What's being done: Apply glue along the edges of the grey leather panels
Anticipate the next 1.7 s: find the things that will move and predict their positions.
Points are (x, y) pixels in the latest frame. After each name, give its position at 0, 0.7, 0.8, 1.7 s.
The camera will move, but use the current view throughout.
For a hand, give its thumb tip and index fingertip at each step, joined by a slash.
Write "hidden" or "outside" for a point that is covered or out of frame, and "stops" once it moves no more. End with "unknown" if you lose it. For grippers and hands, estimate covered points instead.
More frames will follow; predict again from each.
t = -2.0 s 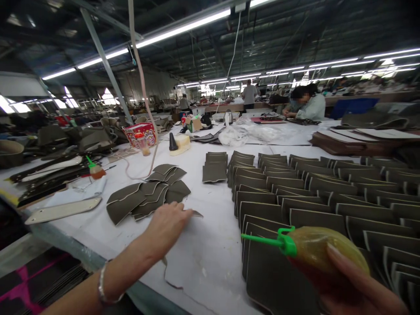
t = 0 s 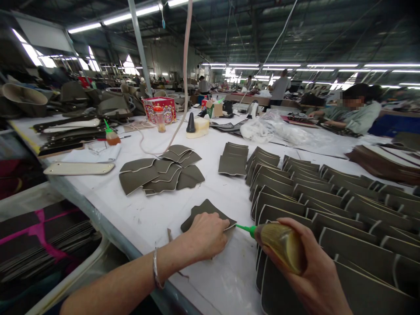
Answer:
glue bottle with green nozzle: (281, 244) (284, 241) (282, 245) (278, 259)
right hand: (269, 244)/(277, 224) (273, 240)/(282, 224) (271, 243)/(280, 225) (269, 259)/(275, 239)

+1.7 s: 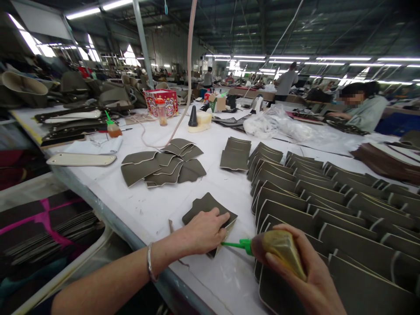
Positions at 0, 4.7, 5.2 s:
glue bottle with green nozzle: (278, 251) (378, 288) (364, 281)
grey leather panel: (191, 171) (202, 232) (201, 218)
left hand: (223, 227)/(231, 216) (201, 262)/(212, 231) (206, 239)/(207, 233)
right hand: (269, 251)/(275, 233) (375, 289)/(361, 254) unknown

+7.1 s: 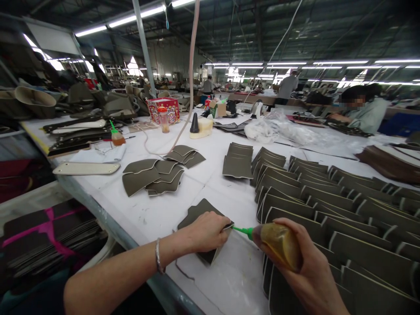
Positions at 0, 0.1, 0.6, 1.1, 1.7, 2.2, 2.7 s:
glue bottle with green nozzle: (278, 244) (278, 249) (278, 248) (271, 268) (277, 242) (276, 246) (281, 249)
left hand: (220, 232)/(230, 231) (221, 232)/(228, 232) (219, 232)/(232, 224) stops
right hand: (267, 244)/(274, 224) (266, 246)/(273, 227) (270, 251)/(276, 231) (263, 266)/(268, 240) (268, 246)/(275, 226) (266, 244)/(274, 224) (278, 248)/(277, 228)

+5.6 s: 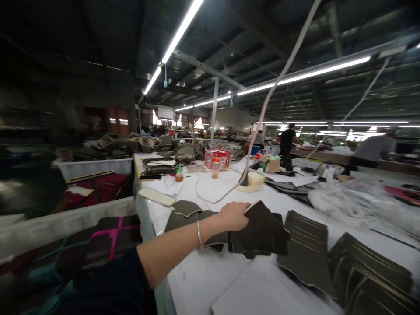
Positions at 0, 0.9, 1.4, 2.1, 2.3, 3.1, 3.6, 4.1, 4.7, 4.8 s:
grey leather panel: (258, 229) (248, 310) outside outside outside outside outside outside outside outside
left hand: (242, 221)/(246, 214) (241, 276)/(245, 276) outside outside outside outside outside outside outside outside

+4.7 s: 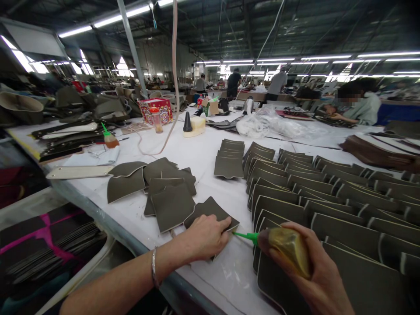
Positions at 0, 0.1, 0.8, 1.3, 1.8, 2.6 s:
glue bottle with green nozzle: (284, 249) (281, 257) (277, 265) (273, 272) (284, 252) (287, 248)
right hand: (273, 249)/(279, 230) (271, 253)/(277, 232) (268, 264)/(273, 242) (267, 266)/(272, 241) (275, 254)/(281, 233) (277, 250)/(285, 230)

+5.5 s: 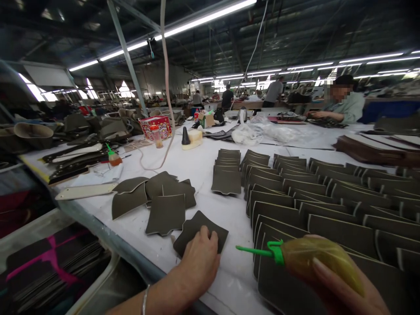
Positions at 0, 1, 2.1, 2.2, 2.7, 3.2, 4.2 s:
glue bottle with green nozzle: (318, 265) hidden (265, 243) (266, 247) (262, 260) (259, 276) (266, 245)
left hand: (214, 256)/(215, 239) (212, 245)/(219, 241) (214, 244)/(224, 237) (214, 243)/(224, 236) (213, 242)/(224, 233) stops

